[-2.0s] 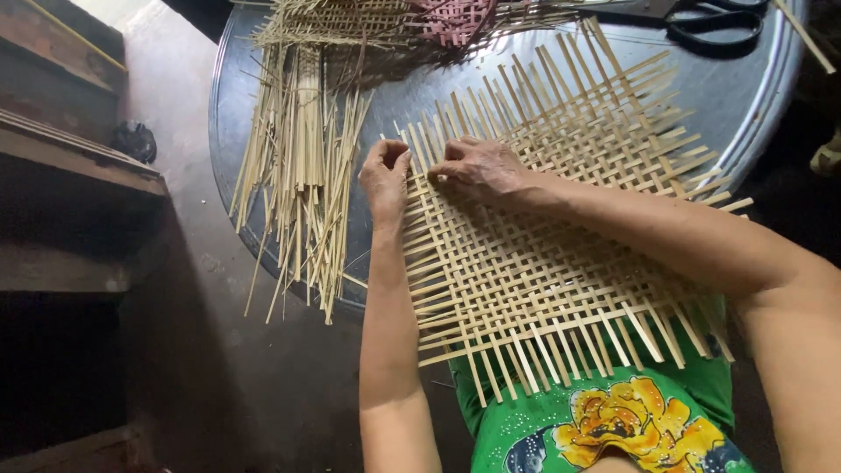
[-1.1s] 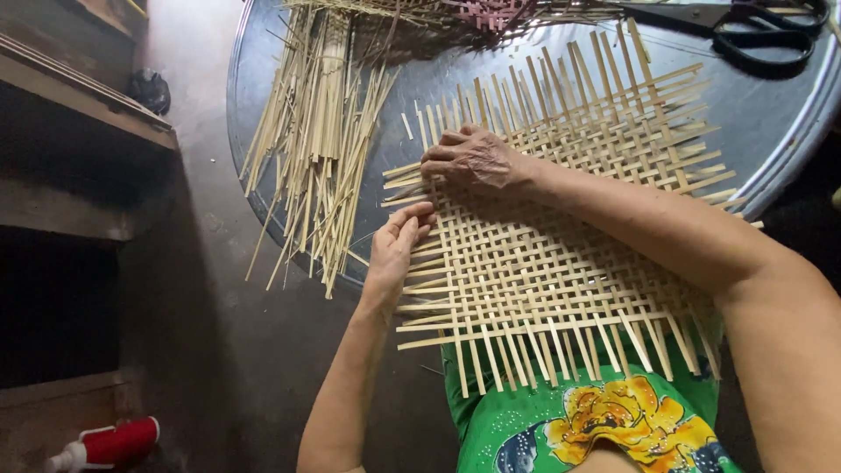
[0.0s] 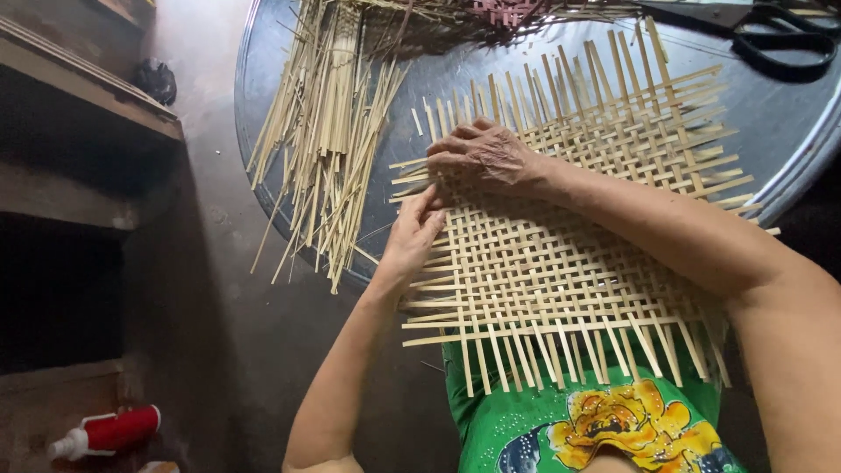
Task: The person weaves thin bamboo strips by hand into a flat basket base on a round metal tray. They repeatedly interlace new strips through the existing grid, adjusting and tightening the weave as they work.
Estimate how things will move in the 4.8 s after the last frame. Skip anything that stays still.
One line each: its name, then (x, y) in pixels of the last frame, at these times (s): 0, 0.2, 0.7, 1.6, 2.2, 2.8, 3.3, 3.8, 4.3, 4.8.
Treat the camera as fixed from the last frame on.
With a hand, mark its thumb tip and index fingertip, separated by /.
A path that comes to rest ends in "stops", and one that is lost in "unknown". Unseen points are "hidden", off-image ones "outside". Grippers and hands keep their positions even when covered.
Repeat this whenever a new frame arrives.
left hand: (442, 214)/(434, 185) (440, 217)/(435, 188) (436, 224)/(435, 181) (440, 188)/(437, 169) (439, 189)/(435, 171) (437, 186)/(434, 166) (439, 189)/(439, 168) (434, 185)/(425, 149) (433, 187)/(429, 153) (351, 196)/(343, 191)
right hand: (454, 188)/(431, 167) (449, 183)/(433, 164) (446, 181)/(434, 166) (447, 167)/(453, 161) (442, 177)/(453, 159) (451, 156)/(452, 151) (453, 160)/(454, 162) (463, 154)/(454, 152) (460, 155)/(449, 153) (452, 158)/(449, 153)

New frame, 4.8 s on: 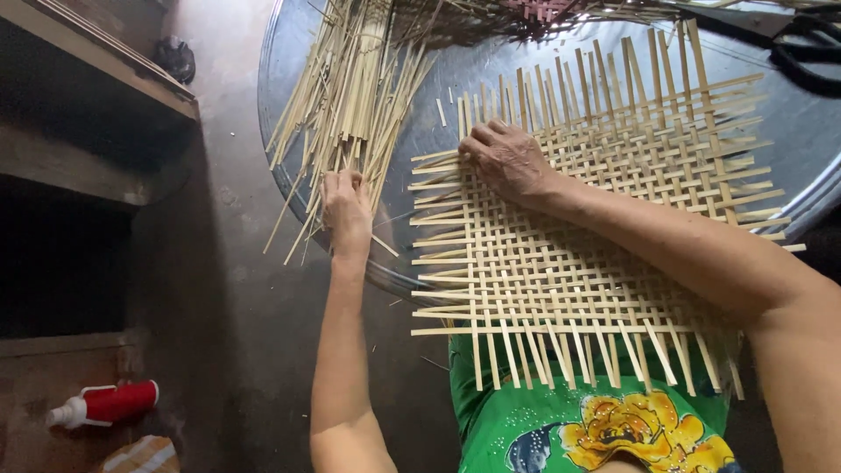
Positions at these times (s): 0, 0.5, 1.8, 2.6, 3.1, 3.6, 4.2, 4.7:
woven bamboo basket base: (587, 217) (580, 226) (593, 241) (588, 230) (588, 230) (588, 230) (583, 233) (588, 221)
left hand: (366, 186)/(359, 181) (362, 133)/(350, 123) (538, 180)/(540, 124) (426, 125)/(430, 113) (394, 155)/(391, 153) (398, 146)/(393, 138) (418, 149)/(418, 138) (477, 334)/(494, 303)
right hand: (470, 155)/(468, 150) (473, 161)/(468, 151) (626, 157)/(657, 101) (612, 210)/(600, 197) outside outside (794, 262)/(783, 252) (591, 354)/(590, 310)

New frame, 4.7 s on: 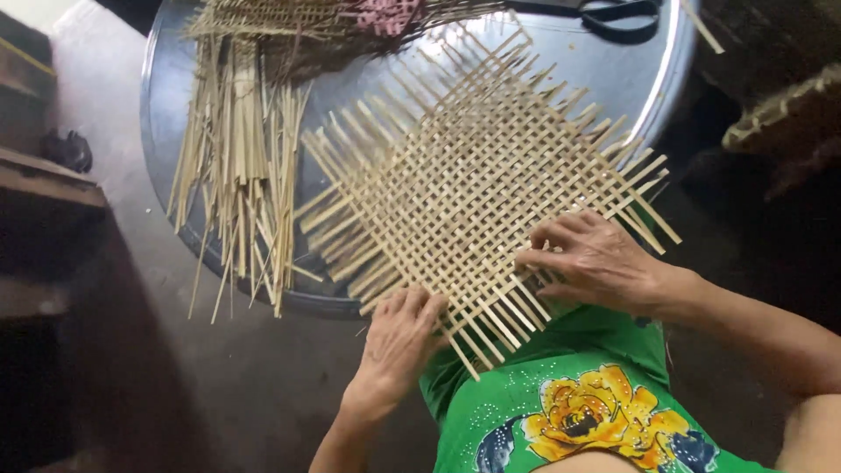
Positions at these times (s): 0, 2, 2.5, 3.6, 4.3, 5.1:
right hand: (539, 297)/(515, 262) (566, 347)/(534, 334) (569, 260)/(545, 248) (539, 256)/(531, 248) (479, 327)/(460, 306) (476, 324)/(454, 304)

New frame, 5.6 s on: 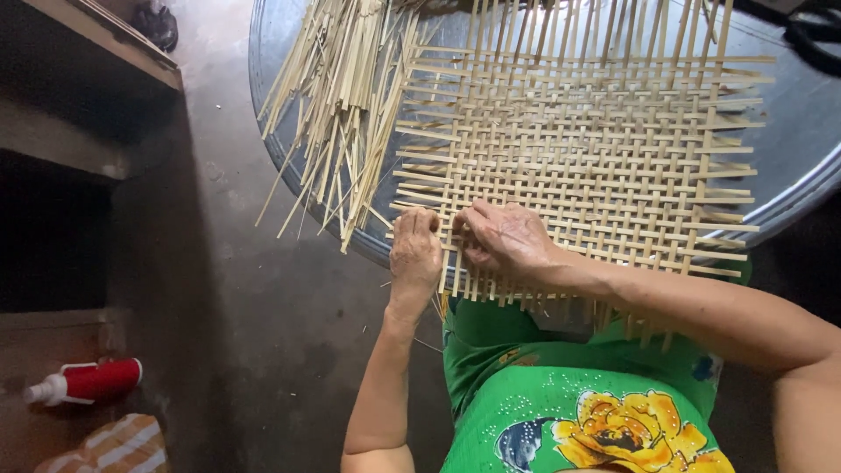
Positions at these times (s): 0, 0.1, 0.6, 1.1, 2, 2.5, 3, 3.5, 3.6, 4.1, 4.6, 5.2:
left hand: (429, 236)/(437, 229) (429, 237)/(437, 231) (427, 229)/(440, 210) (428, 224)/(439, 218) (430, 212)/(442, 199) (423, 215)/(438, 206) (427, 218)/(438, 209) (427, 214)/(442, 176) (428, 214)/(444, 176) (427, 213)/(446, 176) (430, 211)/(444, 187) (429, 209)/(442, 190)
right hand: (472, 254)/(469, 225) (472, 253)/(469, 226) (467, 252)/(466, 215) (467, 248)/(469, 213) (459, 232)/(460, 197) (458, 231)/(459, 202) (458, 233)/(460, 203) (472, 194)/(472, 179) (471, 198)/(470, 178) (467, 204)/(470, 180) stops

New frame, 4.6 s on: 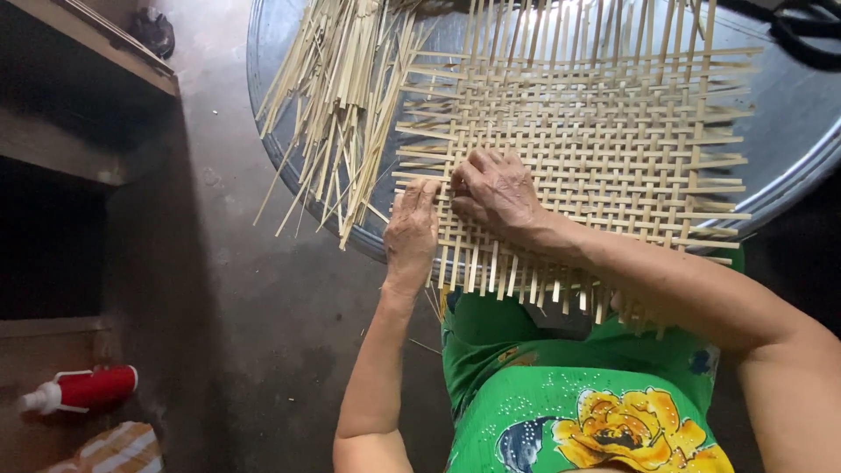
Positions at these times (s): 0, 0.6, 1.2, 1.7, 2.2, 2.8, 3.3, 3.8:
left hand: (427, 210)/(440, 185) (426, 207)/(439, 188) (435, 179)/(444, 167) (435, 177)/(446, 159) (434, 177)/(450, 152) (432, 169)/(446, 147) (440, 145)/(448, 136) (436, 147)/(443, 123)
right hand: (457, 205)/(461, 182) (458, 199)/(463, 178) (484, 172)/(470, 161) (485, 174)/(471, 161) (488, 173)/(477, 157) (492, 167)/(482, 155) (487, 161)/(487, 132) (474, 150)/(474, 126)

